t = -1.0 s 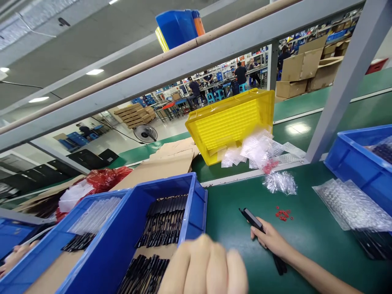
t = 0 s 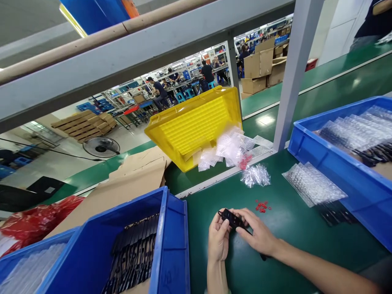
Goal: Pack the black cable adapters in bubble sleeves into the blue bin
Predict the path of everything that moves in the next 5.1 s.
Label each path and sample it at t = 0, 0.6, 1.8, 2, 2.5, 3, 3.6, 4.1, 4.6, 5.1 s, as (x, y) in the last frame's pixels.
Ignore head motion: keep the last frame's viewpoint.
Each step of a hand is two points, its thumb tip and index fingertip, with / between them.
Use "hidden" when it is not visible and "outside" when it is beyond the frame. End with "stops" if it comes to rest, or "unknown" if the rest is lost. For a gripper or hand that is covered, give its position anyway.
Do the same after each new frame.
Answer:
black cable adapter: (236, 222) (242, 229) (239, 228) (242, 229) (242, 229) (240, 231) (239, 230) (234, 229) (232, 227) (235, 222)
left hand: (227, 219)/(227, 211) (235, 222)/(233, 210) (232, 222)/(232, 210) (236, 224)/(237, 212) (236, 223)/(237, 211) (235, 226)/(236, 213) (232, 224)/(233, 211) (226, 221)/(227, 210) (224, 221)/(224, 210) (221, 213)/(221, 204)
right hand: (239, 227)/(231, 214) (243, 217)/(235, 215) (243, 219)/(235, 215) (242, 215)/(242, 217) (248, 211)/(249, 217) (240, 214)/(241, 219) (248, 209)/(249, 216) (240, 199)/(237, 194) (256, 172)/(254, 171) (243, 239)/(240, 245)

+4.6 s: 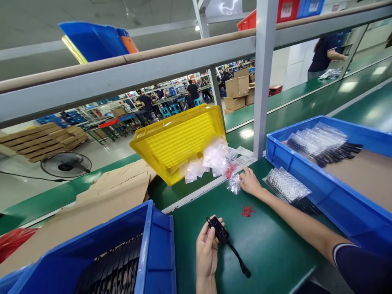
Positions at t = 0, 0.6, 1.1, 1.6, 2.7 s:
black cable adapter: (221, 234) (224, 228) (228, 219) (232, 211) (233, 240)
clear bubble sleeve: hidden hidden (194, 166) (200, 199) (205, 236)
left hand: (213, 227)/(213, 218) (210, 220)/(210, 212) (195, 174)/(198, 169) (188, 188)/(188, 190) (222, 236)/(220, 240)
right hand: (240, 179)/(239, 178) (232, 243)/(229, 250) unknown

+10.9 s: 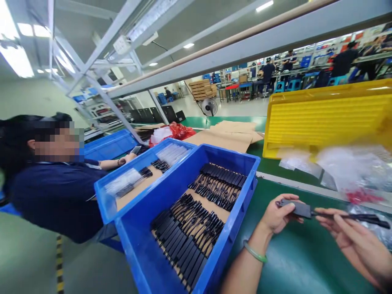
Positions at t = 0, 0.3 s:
black cable adapter with red ring: (312, 212) (323, 227)
left hand: (298, 209)/(300, 201) (309, 214)/(309, 210)
right hand: (339, 218)/(327, 214) (350, 244)/(333, 236)

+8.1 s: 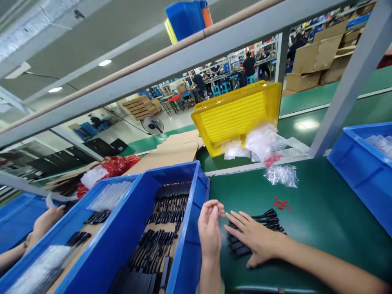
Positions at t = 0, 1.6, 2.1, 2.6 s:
bunch of black cable adapters: (149, 268) hidden (144, 272) (199, 187)

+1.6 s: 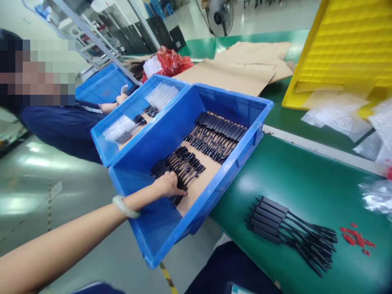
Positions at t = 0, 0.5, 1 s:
bunch of black cable adapters: hidden (173, 179) (266, 152)

